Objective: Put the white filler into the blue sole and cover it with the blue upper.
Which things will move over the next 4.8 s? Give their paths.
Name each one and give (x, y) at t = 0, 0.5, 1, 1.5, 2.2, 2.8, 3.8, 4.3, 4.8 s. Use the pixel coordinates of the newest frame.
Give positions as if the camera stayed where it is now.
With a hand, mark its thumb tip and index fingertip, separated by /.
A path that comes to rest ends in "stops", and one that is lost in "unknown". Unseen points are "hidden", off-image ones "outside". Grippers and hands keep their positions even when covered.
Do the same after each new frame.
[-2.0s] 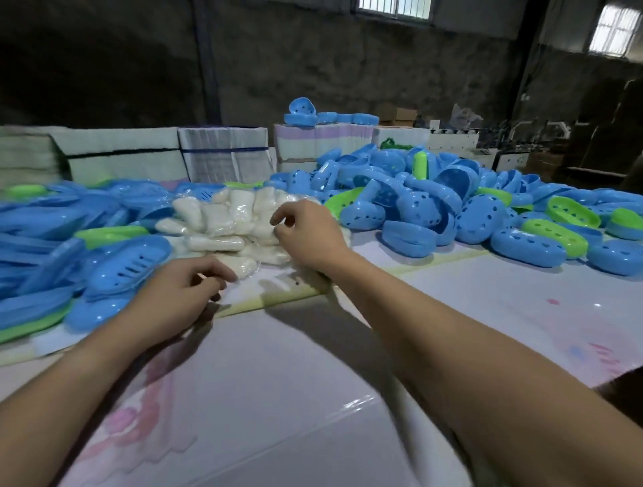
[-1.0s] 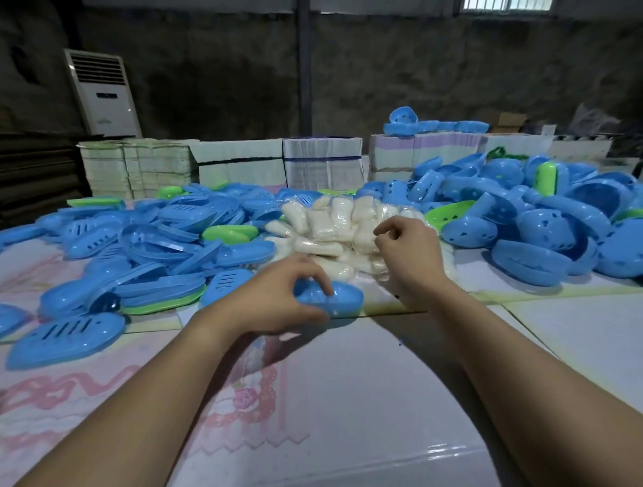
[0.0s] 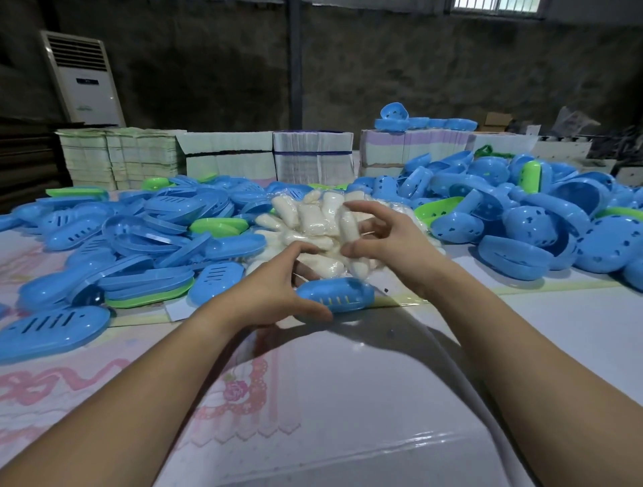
blue slotted sole: (335, 295) (338, 301) (335, 299) (341, 298) (344, 296) (342, 297) (323, 276) (326, 274) (324, 269)
white wrapped filler: (351, 239) (323, 285) (322, 287) (335, 292) (339, 293) (338, 292) (318, 265) (324, 257) hidden
blue perforated clog upper: (457, 228) (457, 228) (457, 228) (457, 228) (446, 237) (427, 230) (343, 265) stops
left hand: (333, 320)/(324, 254) (326, 316)/(324, 275) (330, 314)/(324, 263) (336, 317)/(323, 283) (338, 319)/(332, 283) (335, 316)/(327, 265) (332, 285)/(306, 248) (327, 268)/(314, 246) (323, 252)/(319, 234)
right hand: (340, 257)/(340, 211) (325, 283)/(317, 270) (329, 297)/(312, 268) (363, 259)/(356, 250) (444, 246)/(435, 228) (419, 199)/(410, 186) (349, 291)/(340, 234) (346, 292)/(337, 232) (337, 286)/(338, 226)

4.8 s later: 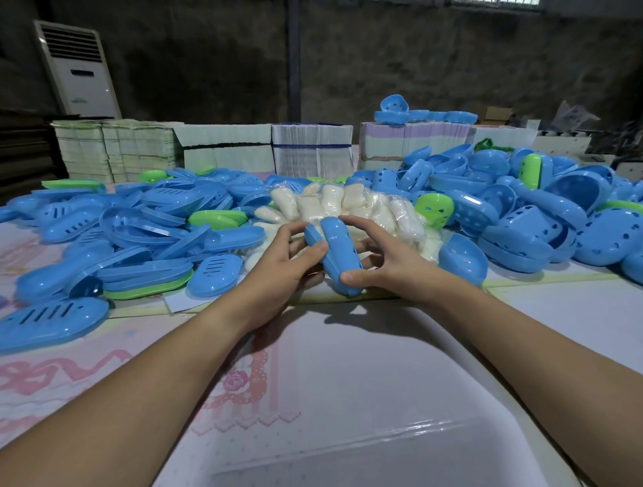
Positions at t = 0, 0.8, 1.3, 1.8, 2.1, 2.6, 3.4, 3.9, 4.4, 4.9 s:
left hand: (322, 243)/(318, 225) (326, 244)/(323, 230) (331, 244)/(325, 226) (328, 245)/(329, 228) (329, 242)/(331, 228) (331, 249)/(316, 220) (338, 263)/(331, 219) (339, 262)/(332, 212) (342, 254)/(331, 218) (336, 246)/(339, 232)

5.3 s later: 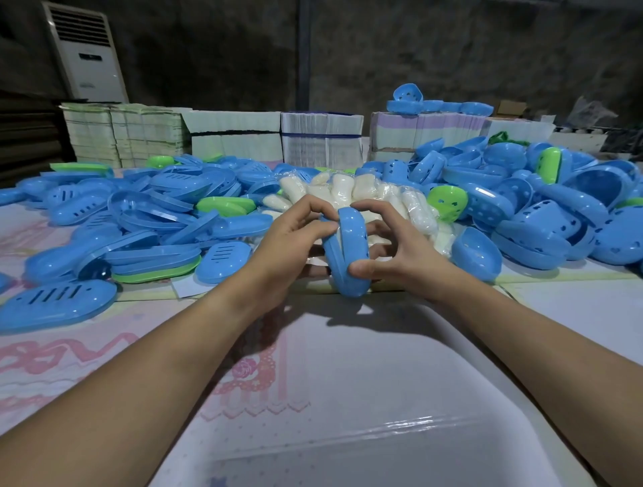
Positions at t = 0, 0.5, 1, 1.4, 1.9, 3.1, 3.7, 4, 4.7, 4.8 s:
blue slotted sole: (334, 256) (329, 260) (326, 259) (333, 254) (333, 255) (338, 250) (340, 254) (339, 255) (345, 241) (343, 246)
left hand: (335, 224)/(340, 224) (329, 231)/(342, 217) (327, 234)/(335, 221) (345, 244)/(344, 219) (343, 243)/(336, 226) (344, 223)/(341, 193) (343, 222)/(344, 216) (344, 225)/(343, 213) (355, 246)/(344, 205) (354, 246)/(344, 205)
right hand: (347, 270)/(350, 208) (341, 275)/(341, 210) (343, 273)/(343, 211) (350, 266)/(348, 211) (351, 262)/(348, 214) (351, 252)/(346, 214) (353, 249)/(347, 215) (352, 251)/(346, 215) (357, 233)/(352, 210) (352, 237)/(348, 209)

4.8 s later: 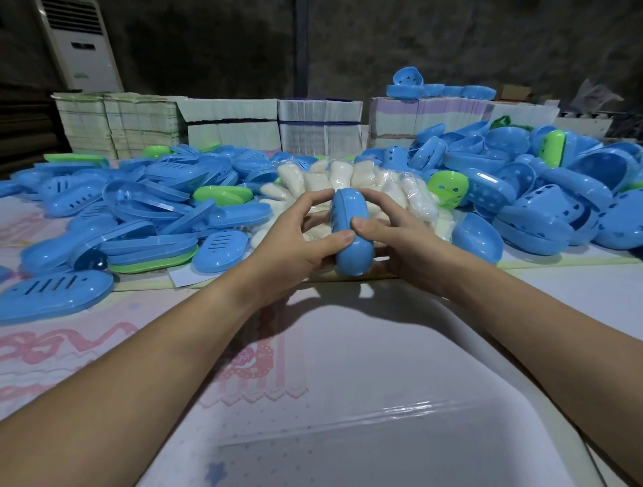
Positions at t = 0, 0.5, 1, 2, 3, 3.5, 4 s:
blue slotted sole: (341, 233) (345, 224) (459, 245) outside hidden hidden hidden
blue perforated clog upper: (357, 232) (361, 222) (468, 233) outside hidden hidden hidden
blue slotted sole: (220, 251) (220, 251) (220, 251) (220, 251) (220, 251) (246, 236) (241, 235)
left hand: (352, 232)/(342, 191) (355, 235)/(343, 186) (363, 252)/(361, 206) (353, 270)/(349, 238) (286, 220)/(294, 217) (244, 254)/(246, 227) (257, 248)/(233, 206)
right hand: (349, 223)/(346, 195) (357, 215)/(352, 182) (456, 250)/(457, 197) outside (327, 225)/(313, 218) (328, 237)/(317, 236) (333, 234)/(323, 232)

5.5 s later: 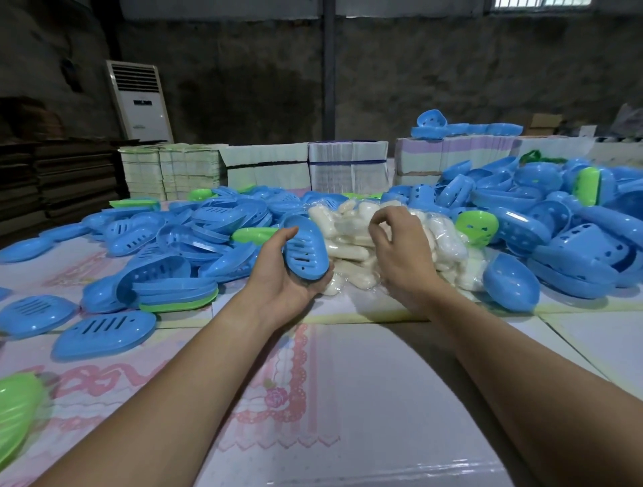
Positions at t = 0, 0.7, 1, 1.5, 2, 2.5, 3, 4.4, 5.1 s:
blue slotted sole: (305, 248) (353, 263) (346, 263) (331, 259) (332, 262) (349, 269) (345, 265) (350, 276) (347, 274)
white wrapped filler: hidden (354, 259) (345, 260) (332, 256) (331, 260) (350, 266) (346, 262) (350, 267) (348, 273)
blue perforated clog upper: (510, 282) (510, 282) (510, 282) (483, 269) (450, 229) (393, 274) (395, 263) (370, 268) (366, 269)
left hand: (304, 229)/(320, 235) (360, 246)/(368, 242) (355, 259)/(357, 236) (340, 253)/(337, 237) (340, 256)/(338, 244) (348, 254)/(357, 249) (345, 254)/(350, 240) (368, 302)/(367, 247) (347, 254)/(373, 252)
right hand: (374, 224)/(370, 228) (371, 216)/(368, 217) (364, 217)/(367, 212) (451, 268)/(464, 249) (452, 236)/(434, 202) (387, 245)/(391, 235) (383, 257)/(388, 224) (360, 248)/(376, 230) (357, 250)/(369, 225)

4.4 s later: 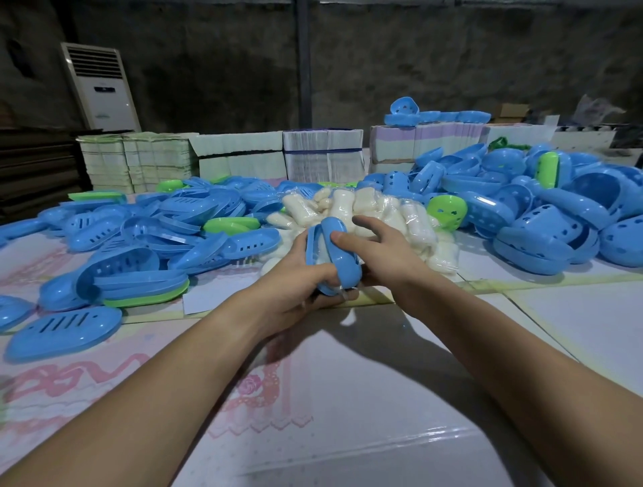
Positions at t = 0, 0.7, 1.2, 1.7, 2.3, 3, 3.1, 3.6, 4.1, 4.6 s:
blue slotted sole: (320, 260) (319, 259) (326, 256) (332, 257) (327, 249) (324, 243) (322, 243) (329, 243) (331, 247) (340, 246)
white wrapped filler: (323, 253) (322, 259) (332, 264) (339, 265) (333, 248) (326, 228) (325, 227) hidden hidden hidden
left hand: (341, 286)/(340, 233) (319, 240)/(346, 238) (331, 241)/(343, 227) (339, 255)/(348, 233) (334, 248)/(332, 214) (333, 240)/(326, 212) (333, 240)/(326, 212) (341, 245)/(333, 213) (342, 246)/(333, 217) (351, 250)/(339, 207)
right hand: (332, 234)/(349, 215) (328, 235)/(341, 210) (337, 236)/(341, 214) (342, 243)/(333, 238) (335, 237)/(339, 216) (340, 233)/(341, 208) (339, 233)/(340, 209) (338, 237)/(340, 209) (340, 239)/(336, 217) (343, 245)/(347, 211)

